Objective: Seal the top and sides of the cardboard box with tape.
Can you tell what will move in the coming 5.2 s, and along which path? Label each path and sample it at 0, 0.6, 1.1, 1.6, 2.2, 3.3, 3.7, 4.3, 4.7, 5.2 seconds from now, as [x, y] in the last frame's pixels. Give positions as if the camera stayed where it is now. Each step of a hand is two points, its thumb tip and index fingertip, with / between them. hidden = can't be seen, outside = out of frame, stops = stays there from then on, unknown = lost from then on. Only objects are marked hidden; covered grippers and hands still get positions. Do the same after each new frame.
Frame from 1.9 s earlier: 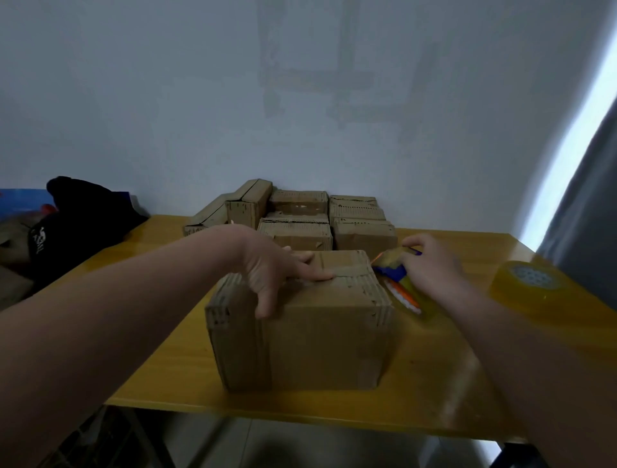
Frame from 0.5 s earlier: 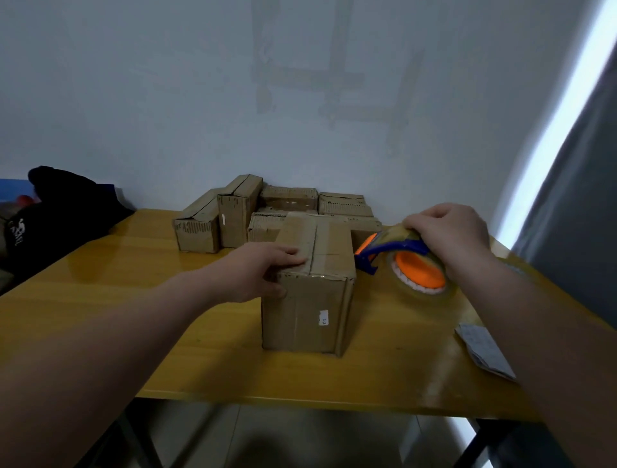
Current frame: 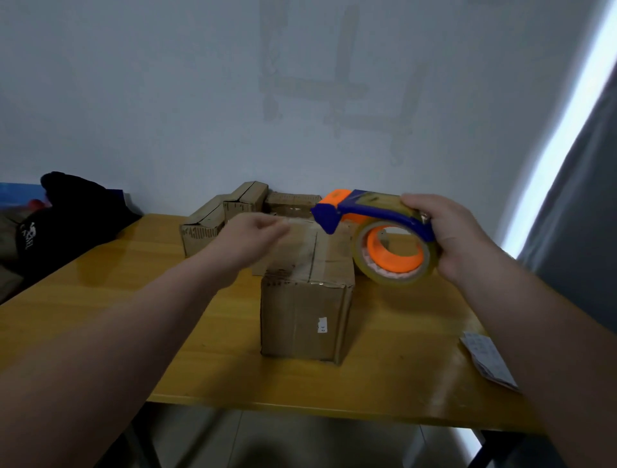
large cardboard box with white label: [308, 292] [308, 292] [308, 292] [308, 292] [308, 292] [308, 292] [288, 299] [280, 299] [291, 296] [295, 298]
orange and blue tape dispenser: [384, 236] [350, 241] [383, 250] [375, 264] [376, 264] [373, 271] [359, 275] [346, 283] [378, 297] [374, 304]
left hand: [293, 223]/[289, 220] [292, 231]/[292, 236] [242, 244]/[245, 248] [246, 265]/[241, 279] [242, 265]/[238, 278] [261, 290]/[256, 259] [245, 288]/[245, 248] [252, 287]/[276, 257] [261, 287]/[278, 256] [295, 297]/[312, 266]
right hand: [397, 199]/[397, 201] [335, 218]/[345, 203] [382, 245]/[354, 205] [372, 260]/[339, 226] [375, 263]/[344, 227] [375, 269]/[344, 235] [358, 273]/[330, 234] [351, 287]/[326, 241] [381, 307]/[364, 255] [371, 313]/[367, 257]

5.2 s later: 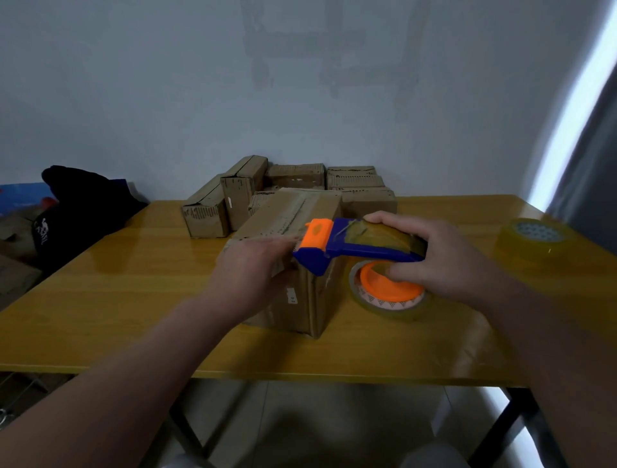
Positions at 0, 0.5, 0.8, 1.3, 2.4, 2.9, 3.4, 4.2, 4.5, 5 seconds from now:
large cardboard box with white label: [286, 262] [295, 263] [294, 264] [289, 264] [285, 264] [271, 236] [273, 222] [274, 220] [273, 220] [281, 217]
orange and blue tape dispenser: [374, 262] [410, 289] [397, 284] [397, 285] [396, 312] [395, 294] stops
left hand: [293, 265]/[309, 231] [289, 270]/[301, 237] [294, 267]/[308, 233] [295, 264]/[309, 231] [286, 235]/[296, 230] [292, 149]/[294, 145] [295, 201]/[299, 179] [298, 201]/[300, 180] [299, 203]/[303, 182] [264, 181]/[215, 137]
right hand: [373, 274]/[362, 211] [416, 299]/[389, 247] [394, 283]/[363, 241] [399, 274]/[369, 255] [341, 263]/[336, 223] [307, 192]/[313, 167] [327, 176]/[320, 162] [311, 165]/[319, 160] [313, 149]/[316, 164] [312, 135]/[328, 163]

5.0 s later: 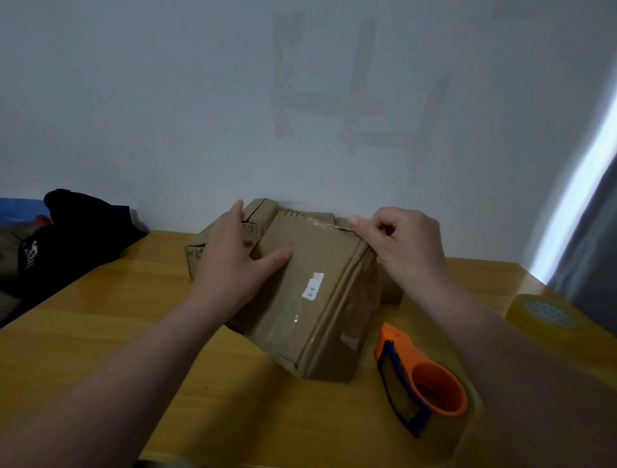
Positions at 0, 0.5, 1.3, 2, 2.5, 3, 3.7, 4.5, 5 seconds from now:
large cardboard box with white label: [308, 294] [312, 300] [311, 348] [308, 344] [307, 343] [308, 344] [312, 346] [314, 343] [324, 355]
left hand: [292, 249]/[245, 197] [295, 263]/[285, 214] [274, 338]/[275, 336] [243, 292]/[284, 308] [245, 291]/[284, 311] [244, 290]/[283, 312] [247, 293]/[283, 313] [259, 299]/[288, 310] [268, 295]/[288, 307]
right hand: [350, 213]/[361, 240] [337, 214]/[333, 228] [314, 384]/[301, 338] [312, 416]/[285, 323] [301, 430]/[270, 338] [290, 414]/[261, 330] [305, 410]/[278, 340] [320, 383]/[303, 331] [280, 357]/[327, 313]

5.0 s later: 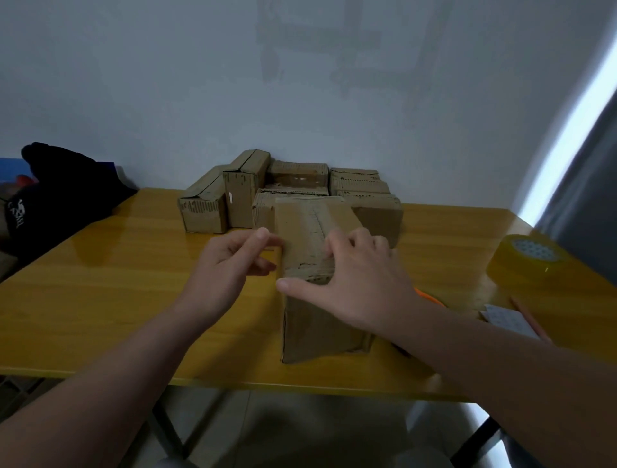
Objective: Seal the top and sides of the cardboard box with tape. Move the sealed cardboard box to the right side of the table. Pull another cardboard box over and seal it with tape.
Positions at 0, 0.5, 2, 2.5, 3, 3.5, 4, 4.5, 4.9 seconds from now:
large cardboard box with white label: [321, 278] [333, 252] [474, 193] [489, 195] stops
orange and blue tape dispenser: [429, 299] [429, 299] [429, 299] [429, 299] [429, 299] [433, 306] [420, 295] [424, 291] [385, 229]
small cardboard box: [376, 216] [376, 216] [376, 216] [380, 213] [391, 203] [367, 236] [334, 319] stops
cardboard box with loose top flaps: [275, 207] [275, 207] [275, 207] [275, 207] [275, 207] [260, 212] [282, 226] stops
left hand: [264, 227]/[284, 240] [286, 218]/[293, 195] [365, 220]/[365, 184] [370, 223]/[371, 187] [383, 211]/[380, 165] [351, 248]/[350, 184] [318, 327]/[336, 270] [321, 324]/[336, 273] [322, 307]/[332, 270]
right hand: [279, 282]/[323, 247] [303, 209]/[328, 182] [460, 185]/[462, 184] [468, 191]/[480, 170] [428, 206]/[437, 197] [392, 311]/[399, 287] [406, 263]/[404, 260] [409, 284]/[419, 256] [379, 254]/[379, 205]

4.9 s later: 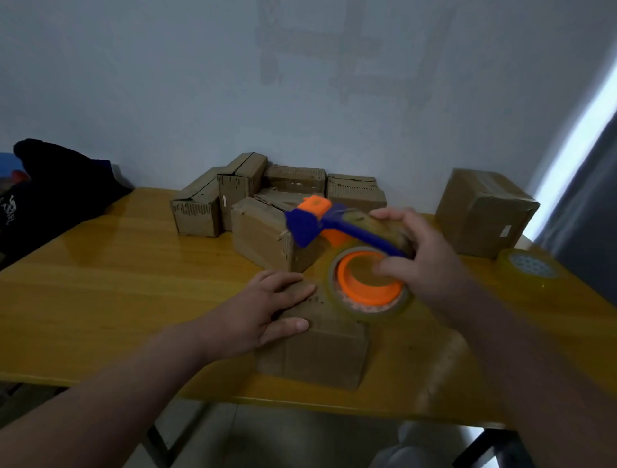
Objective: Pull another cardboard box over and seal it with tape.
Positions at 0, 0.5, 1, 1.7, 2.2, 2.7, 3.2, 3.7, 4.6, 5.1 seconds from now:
orange and blue tape dispenser: [359, 256] [354, 269] [364, 274] [371, 281] [376, 279] [365, 279] [427, 307] [423, 315] [405, 335] [397, 314]
small cardboard box: [314, 338] [307, 336] [307, 336] [307, 336] [316, 336] [314, 336] [318, 333] [314, 333] [281, 316] [270, 315]
left hand: [306, 322]/[320, 282] [260, 242]/[284, 268] [237, 271]/[238, 279] [257, 296]/[255, 323] [296, 309]/[271, 271] [316, 316]/[301, 260] [318, 321]/[291, 265] [366, 350]/[335, 276] [310, 324]/[309, 267] [316, 318]/[330, 276]
right hand: [367, 269]/[369, 218] [364, 279]/[352, 229] [359, 278]/[338, 232] [371, 285]/[345, 240] [371, 283]/[354, 239] [363, 281]/[343, 238] [430, 313]/[405, 273] [427, 329]/[412, 278] [413, 347]/[398, 300] [391, 312]/[369, 280]

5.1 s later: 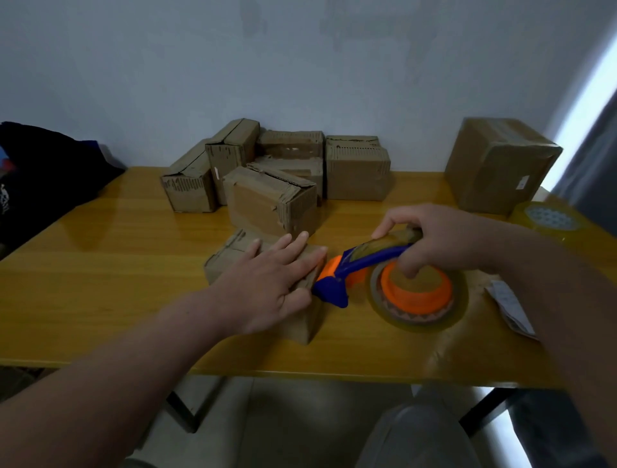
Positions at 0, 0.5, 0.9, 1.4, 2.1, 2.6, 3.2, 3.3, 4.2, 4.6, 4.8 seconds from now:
orange and blue tape dispenser: [403, 278] [415, 287] [394, 278] [398, 280] [399, 276] [365, 269] [374, 279] [373, 281] [367, 295] [361, 294] [387, 294]
small cardboard box: [265, 288] [268, 289] [277, 283] [279, 280] [279, 269] stops
left hand: [314, 287]/[328, 243] [306, 297]/[330, 248] [317, 272]/[315, 233] [315, 287]/[319, 235] [290, 262]/[304, 225] [286, 246]/[288, 251] [227, 240]/[226, 260] [227, 246]/[227, 264] [257, 283]/[239, 242] [277, 304]/[302, 239] [278, 302]/[302, 239]
right hand: [394, 276]/[369, 244] [401, 279]/[397, 250] [386, 275]/[407, 235] [390, 285]/[412, 243] [397, 295]/[416, 248] [368, 299]/[373, 236] [375, 302]/[362, 240] [376, 304]/[361, 244] [375, 314]/[362, 265] [369, 316]/[356, 263] [397, 324]/[379, 254]

